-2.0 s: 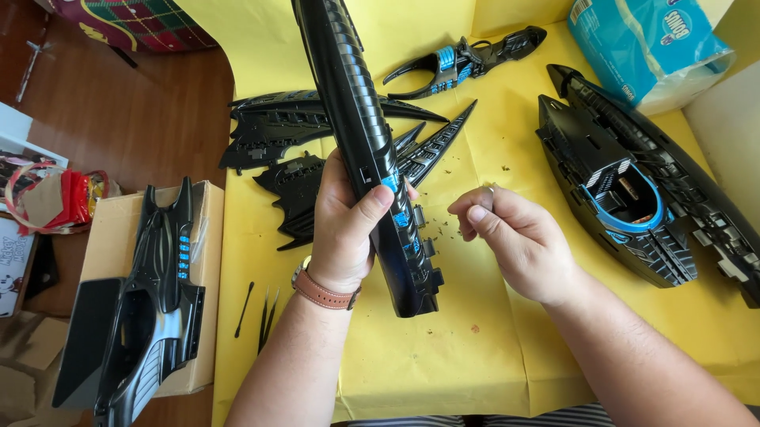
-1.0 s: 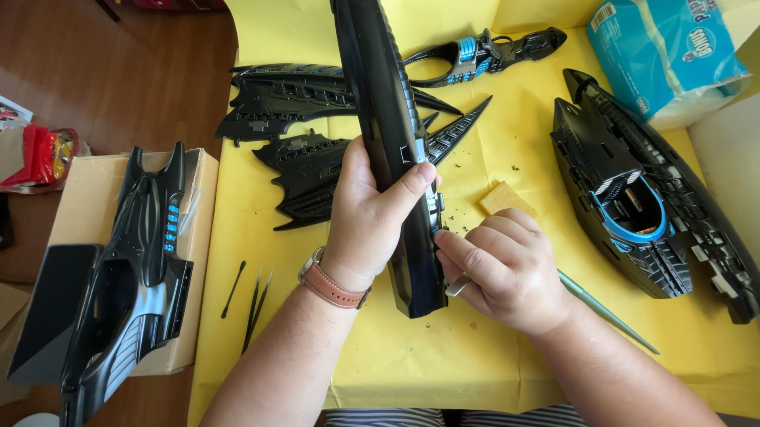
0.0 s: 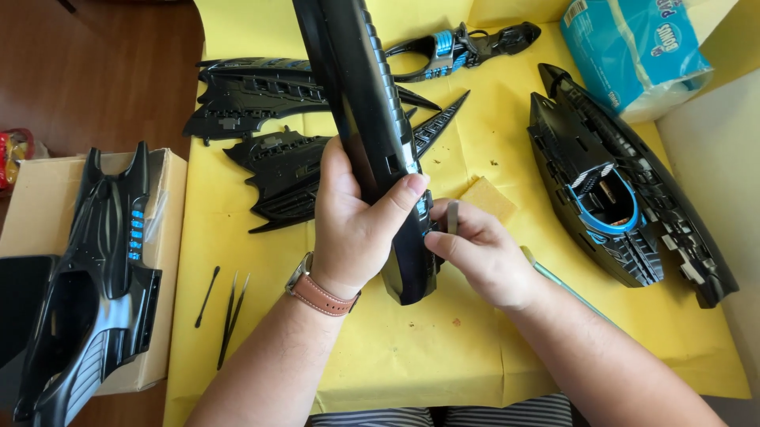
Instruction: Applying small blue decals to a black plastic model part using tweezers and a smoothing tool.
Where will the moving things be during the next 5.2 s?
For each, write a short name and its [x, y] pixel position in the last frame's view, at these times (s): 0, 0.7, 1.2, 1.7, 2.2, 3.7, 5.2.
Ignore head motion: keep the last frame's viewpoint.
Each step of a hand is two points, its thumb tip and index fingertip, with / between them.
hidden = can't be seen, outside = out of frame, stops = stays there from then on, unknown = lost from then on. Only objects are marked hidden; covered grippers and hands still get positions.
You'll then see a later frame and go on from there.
long black model hull with blue decals: [378, 130] [379, 137] [375, 140] [379, 143] [378, 143] [384, 143] [389, 144]
silver curved tweezers: [452, 218] [455, 227] [457, 229] [457, 232] [459, 233] [463, 241] [456, 246]
left hand: [421, 175]/[382, 144] [430, 186]/[394, 149] [421, 193]/[385, 154] [418, 200]/[387, 156] [416, 202]/[387, 154] [424, 206]/[391, 156] [426, 201]/[396, 158]
right hand: [423, 238]/[411, 218] [432, 246]/[426, 239] [433, 248]/[434, 245] [434, 256]/[436, 247] [434, 254]/[437, 248] [433, 253]/[437, 259] [437, 254]/[442, 261]

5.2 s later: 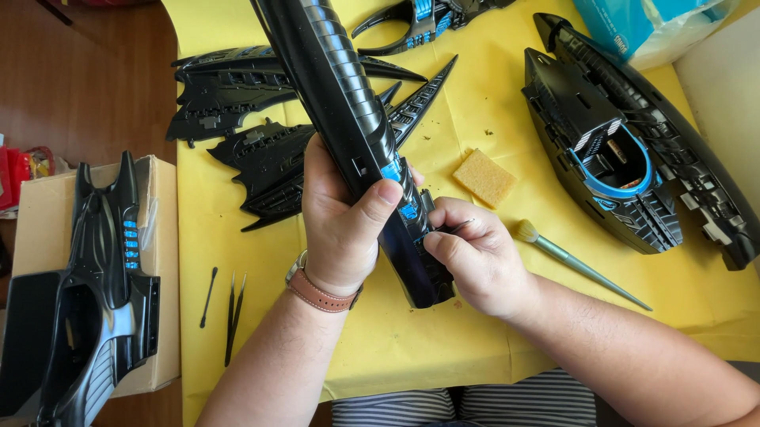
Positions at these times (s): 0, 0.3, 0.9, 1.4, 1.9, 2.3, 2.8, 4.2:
long black model hull with blue decals: [353, 128] [346, 127] [349, 130] [335, 126] [339, 124] [358, 135] [355, 137] [352, 123]
silver curved tweezers: [448, 228] [450, 224] [451, 223] [446, 215] [520, 178] [468, 192] [464, 189] [492, 174]
left hand: [394, 187]/[366, 142] [395, 184]/[360, 138] [401, 184]/[362, 142] [384, 179]/[346, 135] [375, 164]/[349, 125] [385, 157]/[366, 139] [385, 157]/[367, 143] [387, 154]/[363, 133]
right hand: [428, 238]/[434, 244] [425, 235]/[431, 241] [423, 238]/[432, 240] [426, 232]/[416, 223] [553, 135]/[499, 169] [477, 192]/[460, 182] [467, 187]/[454, 181] [490, 164]/[476, 175]

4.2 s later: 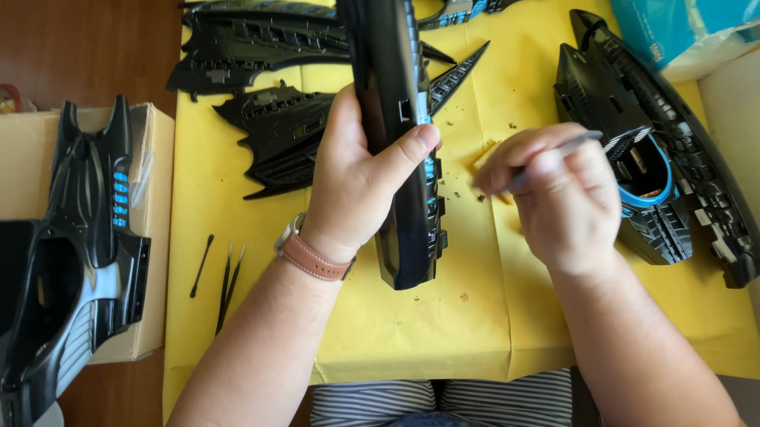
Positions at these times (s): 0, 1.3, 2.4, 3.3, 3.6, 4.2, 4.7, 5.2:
long black model hull with blue decals: [394, 93] [393, 93] [367, 76] [363, 74] [351, 75] [303, 44] [292, 42] [294, 43]
silver curved tweezers: [534, 166] [488, 198] [471, 237] [482, 211] [502, 181] [489, 214] [490, 209] [490, 198]
left hand: [430, 131]/[402, 106] [444, 151]/[397, 106] [439, 151]/[373, 120] [432, 142]/[366, 130] [413, 131]/[366, 90] [447, 182]/[373, 153] [493, 200]/[446, 230] [478, 186]/[429, 169]
right hand: [534, 155]/[517, 165] [451, 205]/[445, 198] [451, 200]/[447, 196] [471, 189]/[469, 195] [464, 175]/[470, 181] [442, 202]/[444, 206] [441, 203]/[448, 211] [453, 185]/[457, 196]

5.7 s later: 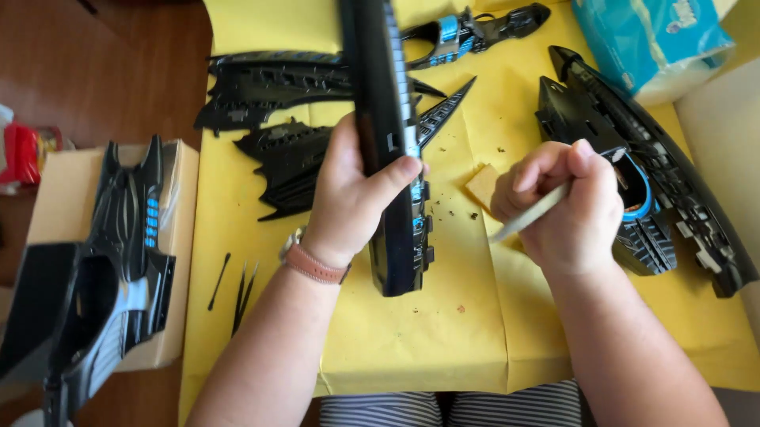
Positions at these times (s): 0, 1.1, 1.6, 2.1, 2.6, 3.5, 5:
long black model hull with blue decals: [385, 119] [412, 181] [412, 181] [412, 181] [412, 181] [408, 161] [411, 168]
silver curved tweezers: [537, 209] [435, 218] [435, 218] [433, 219] [434, 222] [462, 203] [437, 211]
left hand: [420, 164]/[393, 125] [430, 197]/[429, 182] [431, 197]/[425, 186] [431, 197]/[426, 185] [435, 202]/[427, 183] [422, 182]/[425, 159] [421, 179]/[423, 170]
right hand: [579, 149]/[523, 184] [443, 207]/[435, 210] [443, 205]/[438, 215] [441, 206]/[438, 214] [439, 208]/[435, 217] [474, 181]/[458, 190] [446, 197]/[433, 206]

